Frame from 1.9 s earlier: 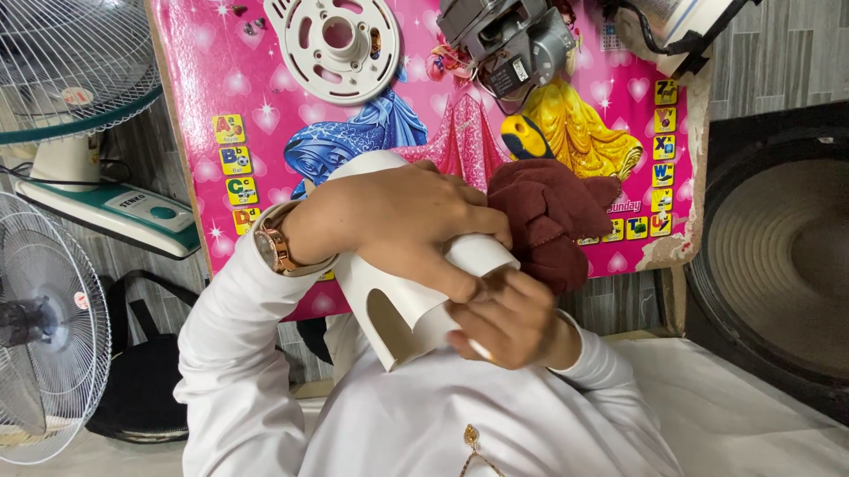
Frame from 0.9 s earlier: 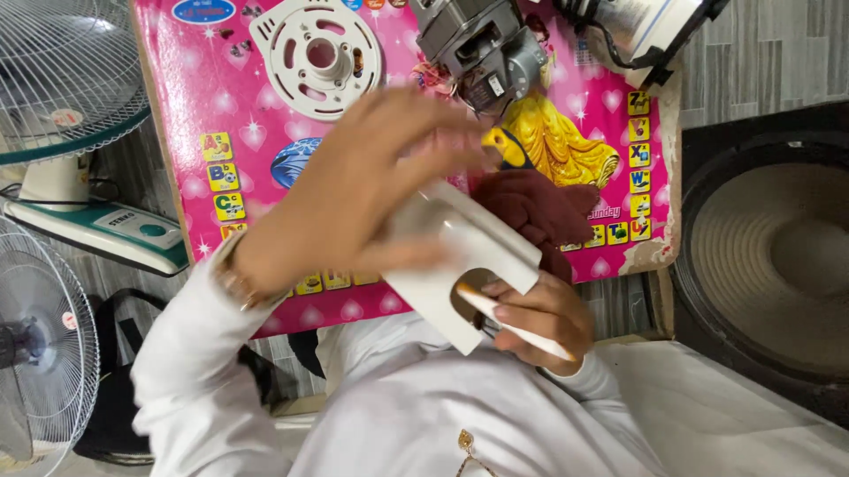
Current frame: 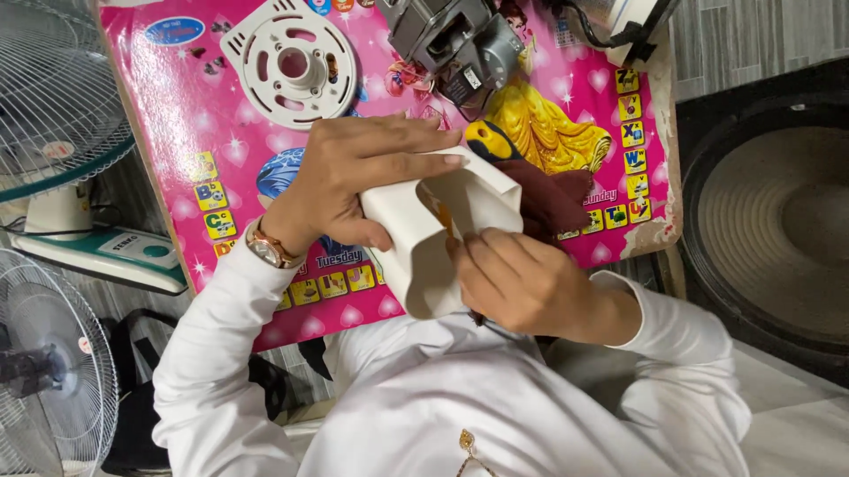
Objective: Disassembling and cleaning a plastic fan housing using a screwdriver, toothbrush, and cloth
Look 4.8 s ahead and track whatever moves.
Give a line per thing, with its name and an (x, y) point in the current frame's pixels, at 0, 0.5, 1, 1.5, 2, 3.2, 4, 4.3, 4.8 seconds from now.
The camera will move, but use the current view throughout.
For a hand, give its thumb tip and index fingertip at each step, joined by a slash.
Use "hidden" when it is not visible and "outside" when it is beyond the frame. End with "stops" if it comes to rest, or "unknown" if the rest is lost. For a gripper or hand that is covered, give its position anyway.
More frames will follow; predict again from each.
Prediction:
white plastic fan motor housing: (431, 225) (433, 224) (448, 226) (442, 226) (441, 223) (389, 200) (346, 206) stops
orange and white toothbrush: (448, 232) (447, 236) (450, 299) (451, 291) (432, 285) (580, 227) (581, 233) (623, 264) (598, 285)
maroon cloth: (550, 199) (550, 199) (550, 199) (550, 199) (550, 199) (550, 199) (550, 199) (512, 261) (509, 275)
left hand: (399, 254)/(456, 162) (408, 297)/(465, 192) (418, 307)/(466, 214) (406, 299)/(455, 205) (399, 306)/(452, 213) (341, 158)/(384, 124) (479, 309)/(494, 276) (471, 263)/(479, 232) (490, 316)/(506, 299)
right hand: (459, 265)/(453, 236) (444, 270)/(454, 274) (425, 309)/(436, 291) (448, 309)/(458, 308) (431, 314)/(447, 318) (624, 229)/(618, 220) (637, 229)/(621, 224) (667, 285)/(660, 266) (614, 305)/(632, 299)

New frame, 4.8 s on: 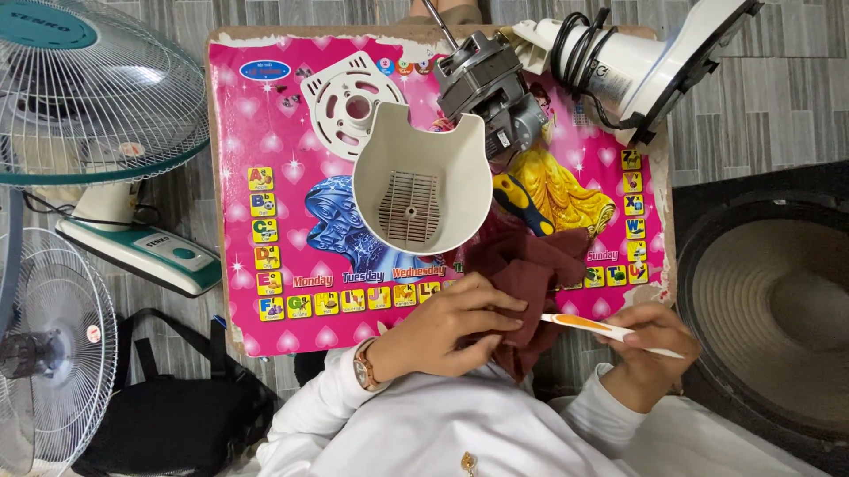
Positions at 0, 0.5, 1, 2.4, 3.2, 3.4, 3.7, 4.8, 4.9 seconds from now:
white plastic fan motor housing: (421, 183) (421, 183) (421, 183) (422, 282) (463, 264) (460, 259) (460, 219) (473, 206) (472, 206)
orange and white toothbrush: (597, 327) (604, 333) (585, 299) (727, 346) (572, 324) (586, 319) (575, 309) (524, 321) (498, 340)
maroon cloth: (524, 289) (517, 290) (506, 283) (536, 266) stops
left hand: (498, 337)/(515, 323) (506, 320)/(507, 306) (484, 319)/(483, 331) (383, 352)/(442, 248) (533, 352)/(545, 250) (485, 354)/(539, 266) (449, 321)/(523, 253) (429, 326)/(490, 247) (426, 328)/(490, 249)
right hand: (611, 347)/(628, 343) (627, 355)/(644, 345) (611, 308)/(619, 301) (807, 360)/(777, 344) (576, 325)/(588, 336) (596, 327)/(610, 332) (583, 315)/(594, 323) (544, 333)/(564, 367) (523, 342)/(549, 373)

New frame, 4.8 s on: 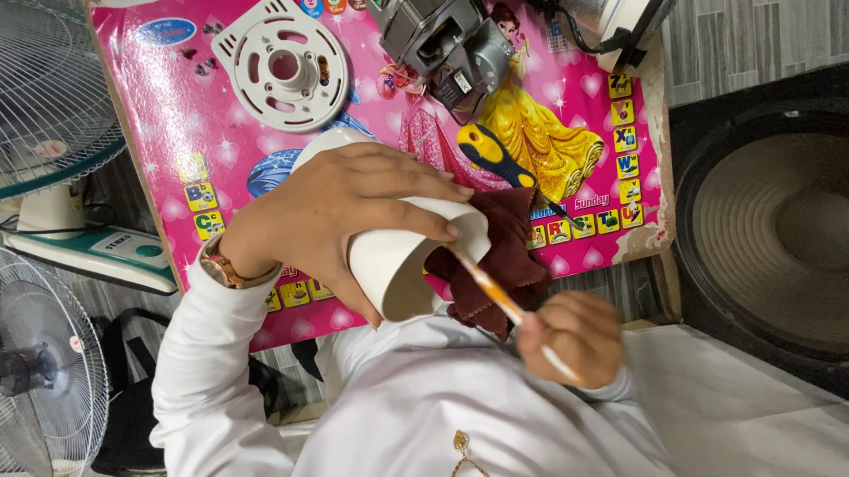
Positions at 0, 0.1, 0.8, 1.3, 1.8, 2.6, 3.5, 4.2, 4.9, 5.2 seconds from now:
white plastic fan motor housing: (391, 228) (390, 228) (385, 231) (403, 222) (420, 220) (479, 180) (472, 176) (516, 189) (428, 236) (448, 240)
orange and white toothbrush: (504, 302) (477, 327) (431, 270) (503, 324) (677, 339) (514, 296) (533, 267) (592, 249) (734, 323) (597, 275)
left hand: (391, 334)/(448, 239) (388, 337)/(449, 241) (387, 345)/(445, 237) (444, 349)/(489, 245) (465, 322)/(511, 243) (576, 135)/(532, 122) (379, 35)/(376, 21) (483, 198)/(469, 108) (411, 209)/(453, 180) (495, 229)/(477, 198)
right hand: (526, 314)/(550, 348) (505, 326)/(534, 358) (423, 287)/(436, 301) (467, 295)/(480, 309) (709, 343)/(691, 341) (464, 274)/(474, 260) (493, 264)/(523, 204) (566, 226)/(582, 191) outside/(819, 327) (633, 304)/(669, 296)

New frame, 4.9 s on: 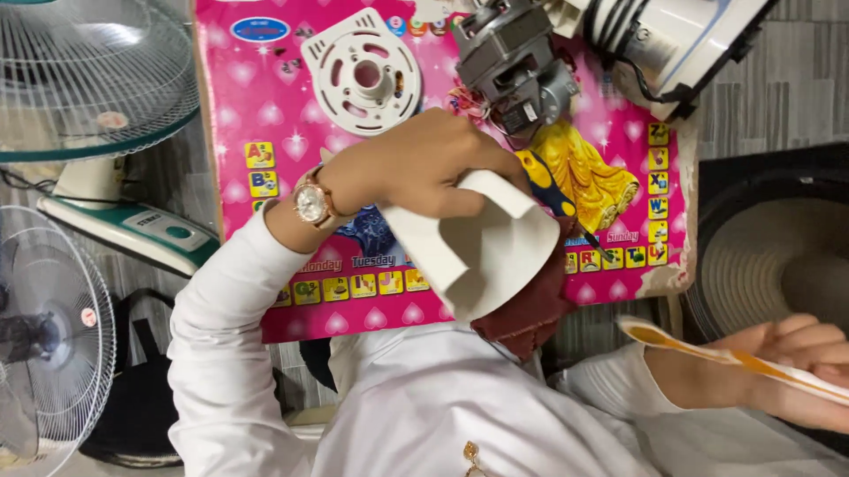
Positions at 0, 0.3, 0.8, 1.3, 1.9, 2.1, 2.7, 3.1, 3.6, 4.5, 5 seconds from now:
white plastic fan motor housing: (471, 238) (485, 247) (483, 249) (481, 238) (485, 242) (481, 242) (456, 263) (457, 230) (465, 227) (460, 228) (456, 226)
orange and white toothbrush: (740, 360) (617, 299) (585, 286) (591, 282) (581, 309) (587, 323) (752, 338) (542, 335) (528, 297) (482, 273) (506, 257)
left hand: (470, 207)/(510, 187) (537, 239)/(518, 210) (523, 229)/(516, 208) (522, 211)/(512, 192) (521, 213)/(513, 195) (509, 206)/(505, 193) (427, 208)/(499, 204) (499, 213)/(511, 202) (512, 206)/(522, 196) (502, 194)/(501, 182) (490, 187)/(490, 184)
right hand: outside/(822, 371) (651, 329)/(684, 326) (613, 308)/(629, 342) (633, 309)/(643, 351) (630, 309)/(643, 323) (640, 313)/(656, 337) (794, 387)/(784, 373) (513, 325)/(530, 315) (515, 254)/(530, 282) (482, 251)/(486, 258) (495, 253)/(513, 252)

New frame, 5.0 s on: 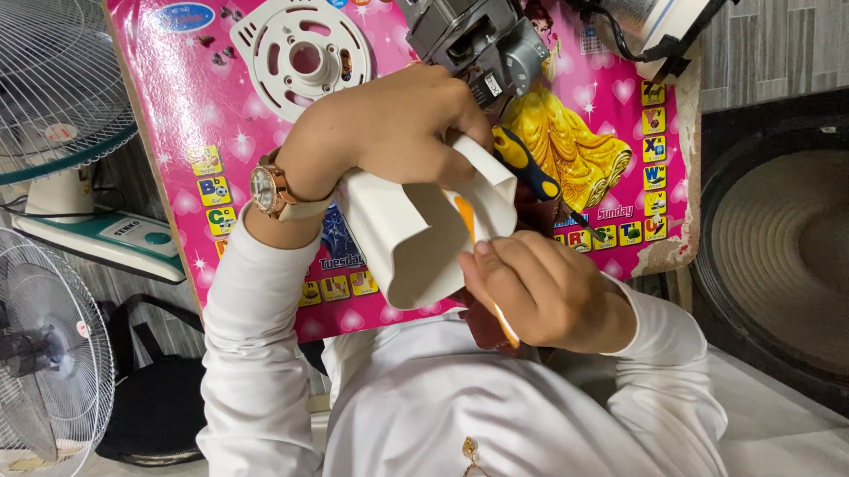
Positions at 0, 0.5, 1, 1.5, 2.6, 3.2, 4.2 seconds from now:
white plastic fan motor housing: (424, 219) (427, 219) (427, 220) (425, 221) (273, 190) (323, 253) (373, 231)
orange and white toothbrush: (478, 252) (449, 219) (455, 240) (475, 269) (611, 278) (599, 259) (491, 272)
left hand: (457, 174)/(460, 168) (462, 175)/(471, 164) (469, 187)/(484, 166) (467, 184)/(485, 164) (342, 274)/(381, 263) (287, 268)/(318, 217) (418, 228)/(444, 200)
right hand: (467, 246)/(484, 248) (448, 234)/(460, 254) (446, 254)/(462, 266) (454, 262)/(473, 281) (673, 281)/(666, 285) (669, 252)/(652, 266) (472, 262)/(483, 270)

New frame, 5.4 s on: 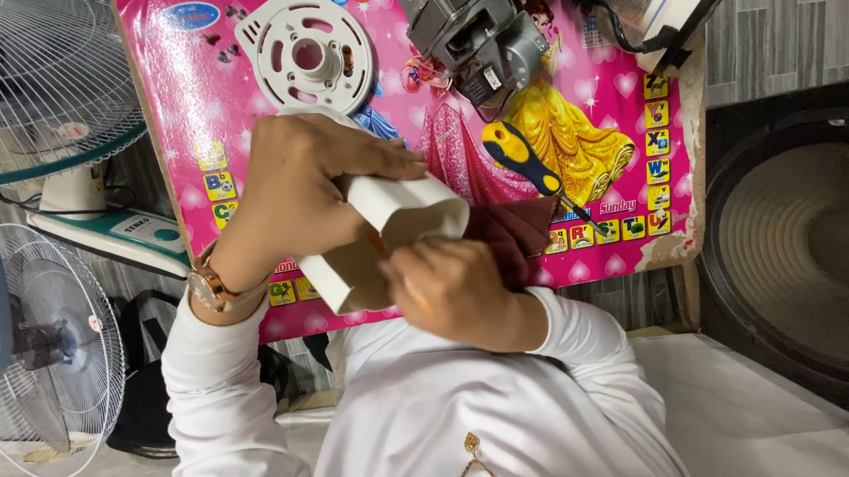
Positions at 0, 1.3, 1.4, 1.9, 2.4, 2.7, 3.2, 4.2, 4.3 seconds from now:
white plastic fan motor housing: (371, 215) (378, 219) (373, 218) (374, 217) (339, 220) (331, 225) (326, 191) (368, 255) (382, 259)
orange and white toothbrush: (398, 272) (474, 257) (450, 300) (494, 303) (641, 343) (549, 244) (619, 242) (413, 294) (429, 309)
left hand: (367, 206)/(411, 164) (383, 200)/(422, 173) (393, 208)/(432, 176) (392, 209)/(431, 179) (313, 170)/(355, 136) (306, 173)/(354, 145) (264, 162)/(267, 132) (384, 339)/(316, 246) (372, 330)/(305, 247)
right hand: (394, 260)/(401, 262) (458, 261)/(467, 269) (456, 279)/(471, 297) (508, 310)/(517, 314) (689, 363)/(697, 351) (589, 232)/(587, 236) (698, 250)/(676, 251) (458, 337)/(470, 320) (454, 340)/(464, 325)

